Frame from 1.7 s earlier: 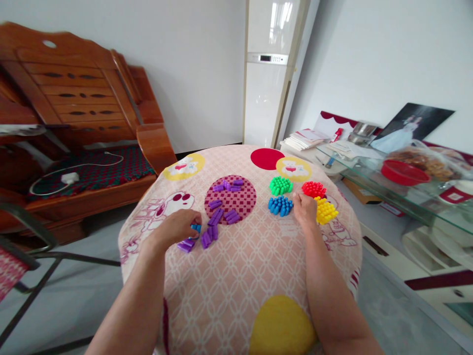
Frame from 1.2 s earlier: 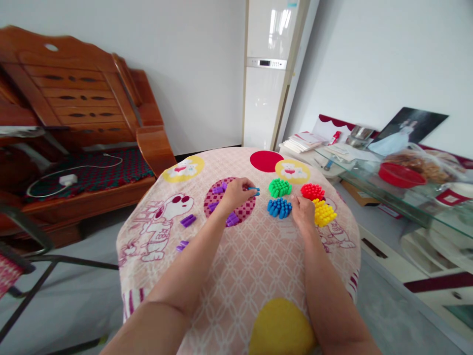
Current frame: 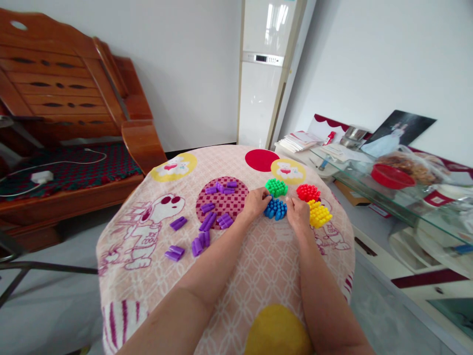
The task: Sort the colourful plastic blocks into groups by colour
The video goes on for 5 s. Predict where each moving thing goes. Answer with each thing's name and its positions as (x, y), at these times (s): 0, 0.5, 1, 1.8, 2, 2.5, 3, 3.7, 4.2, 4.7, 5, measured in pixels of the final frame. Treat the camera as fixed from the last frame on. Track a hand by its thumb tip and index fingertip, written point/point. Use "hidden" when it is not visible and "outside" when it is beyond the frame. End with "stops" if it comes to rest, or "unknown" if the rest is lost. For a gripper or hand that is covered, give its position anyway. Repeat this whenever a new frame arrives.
purple plastic block: (177, 224) (177, 224) (177, 224) (177, 224) (177, 224) (177, 224) (177, 224) (177, 224) (182, 223) (186, 219) (195, 215)
purple plastic block: (225, 221) (225, 221) (225, 221) (225, 221) (243, 232) (283, 234) (294, 236) (291, 237) (291, 238) (291, 244) (294, 247)
left hand: (269, 197)/(270, 197) (260, 195)/(262, 196) (235, 193)/(234, 183) (228, 233)/(236, 226) (210, 229)/(218, 222) (200, 233)/(205, 222) (202, 245)/(205, 227) (208, 242)/(217, 229) (170, 237)/(184, 220) (183, 225)/(184, 219) (201, 222)/(203, 212)
right hand: (287, 198)/(286, 208) (290, 196)/(288, 205) (264, 239)/(264, 250) (269, 241)/(262, 237) (252, 227)/(245, 222) (282, 234)/(279, 229) (292, 237)/(292, 230) (287, 237)/(289, 228) (288, 237)/(290, 229) (293, 234)/(290, 232) (303, 232)/(296, 237)

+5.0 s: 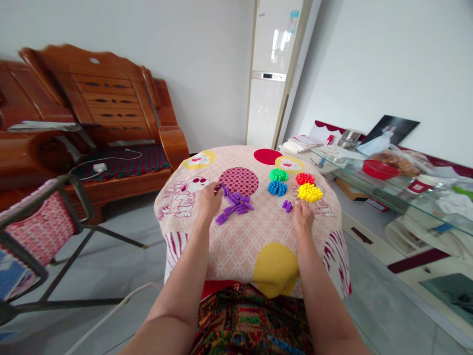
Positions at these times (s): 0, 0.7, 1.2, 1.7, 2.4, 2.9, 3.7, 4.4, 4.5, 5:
purple plastic block: (218, 188) (282, 206) (285, 206) (285, 206) hidden hidden hidden hidden hidden hidden
purple plastic block: hidden hidden hidden hidden (245, 198) (267, 200) (280, 204) hidden hidden hidden
purple plastic block: hidden hidden hidden hidden hidden hidden hidden hidden (230, 196) (239, 189)
left hand: (223, 191)/(224, 186) (283, 212)/(285, 206) (285, 213)/(286, 207) (285, 212)/(287, 204) (248, 193)/(245, 191) (266, 201)/(270, 198) (280, 212)/(284, 199) (234, 194)/(231, 191) (234, 197)/(229, 194) (239, 186)/(238, 183)

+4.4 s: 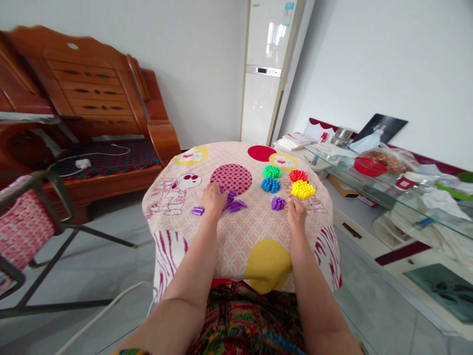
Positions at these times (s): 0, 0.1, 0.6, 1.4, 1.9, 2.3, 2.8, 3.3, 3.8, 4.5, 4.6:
purple plastic block: hidden (223, 193) (231, 186) (253, 192) (266, 199) (269, 200) hidden hidden hidden hidden hidden
purple plastic block: hidden hidden (236, 191) (262, 205) (291, 199) (290, 198) (289, 197) (272, 190) (267, 201) stops
left hand: (227, 191)/(224, 188) (227, 194)/(221, 192) (231, 183)/(230, 180) (253, 188)/(252, 186) (268, 196)/(268, 195) (267, 205)/(272, 198) (268, 200)/(273, 190) (270, 192)/(272, 189) (264, 204)/(269, 197) (255, 193)/(257, 184) (244, 188)/(244, 182)
right hand: (290, 199)/(285, 206) (290, 199)/(285, 207) (290, 199)/(286, 207) (264, 204)/(263, 205) (289, 197)/(290, 196) stops

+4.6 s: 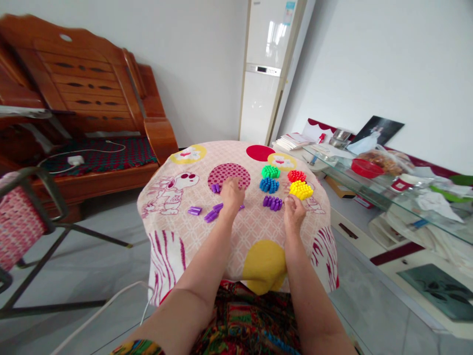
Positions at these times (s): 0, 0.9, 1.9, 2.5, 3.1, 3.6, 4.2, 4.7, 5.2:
purple plastic block: (231, 193) (264, 199) hidden hidden hidden hidden hidden hidden hidden
purple plastic block: (233, 208) (233, 208) (247, 195) (272, 205) (271, 206) hidden hidden hidden hidden
purple plastic block: (239, 205) (239, 205) (239, 205) (239, 205) (239, 205) (241, 204) (256, 201) (262, 201) hidden
purple plastic block: (216, 188) (216, 188) (216, 188) (216, 188) (216, 188) (216, 188) (216, 188) (216, 188) (229, 189)
left hand: (242, 188)/(242, 182) (261, 206)/(269, 197) (247, 198)/(246, 198) (273, 209)/(273, 208) (273, 210)/(271, 209) (243, 207)/(243, 199) (256, 197)/(256, 198) (259, 195)/(260, 199) (217, 189)/(220, 188)

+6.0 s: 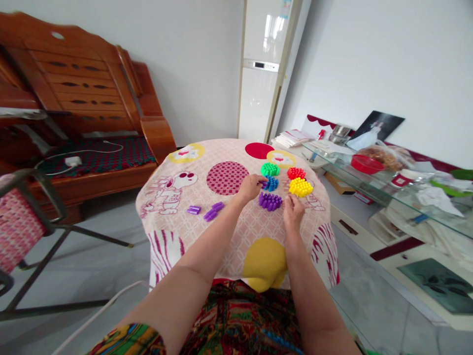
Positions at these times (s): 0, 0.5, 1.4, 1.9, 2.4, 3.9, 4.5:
purple plastic block: (264, 182) (275, 194) hidden hidden hidden hidden hidden
purple plastic block: (218, 207) (218, 207) (220, 206) (263, 183) (267, 193) hidden hidden
purple plastic block: (210, 215) (210, 215) (210, 215) (210, 215) (210, 215) (250, 195) (266, 204)
left hand: (259, 186)/(268, 183) (270, 193)/(278, 197) (221, 204)/(226, 203) (262, 182)/(266, 180) (267, 188)/(269, 191) (250, 195)/(254, 192) (262, 207)/(269, 210)

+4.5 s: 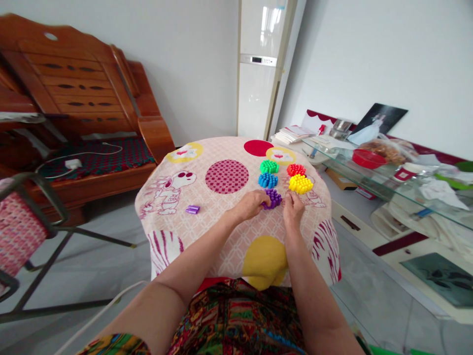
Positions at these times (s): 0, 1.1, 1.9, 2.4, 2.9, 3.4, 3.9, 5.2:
purple plastic block: (192, 209) (207, 203) (258, 202) hidden hidden hidden hidden hidden
bunch of purple blocks: hidden (269, 199) (269, 199) (273, 198) (251, 189) (237, 191) stops
bunch of yellow blocks: (300, 183) (300, 183) (300, 183) (298, 183) (276, 193) (249, 193) (251, 195) (248, 204)
bunch of blue blocks: (268, 180) (268, 180) (268, 180) (268, 180) (264, 175) (237, 173) (233, 180) (228, 182)
left hand: (261, 205)/(269, 208) (208, 205)/(212, 204) (252, 192)/(254, 189) (273, 211)/(277, 191) (250, 185)/(251, 180) (226, 170)/(224, 167) (232, 164)/(235, 163) (225, 176)/(222, 174)
right hand: (288, 195)/(283, 195) (288, 195)/(284, 199) (288, 195)/(283, 201) (307, 181)/(309, 179) (273, 177)/(274, 177) (245, 175)/(242, 173) (239, 174)/(235, 170) (291, 165)/(291, 167)

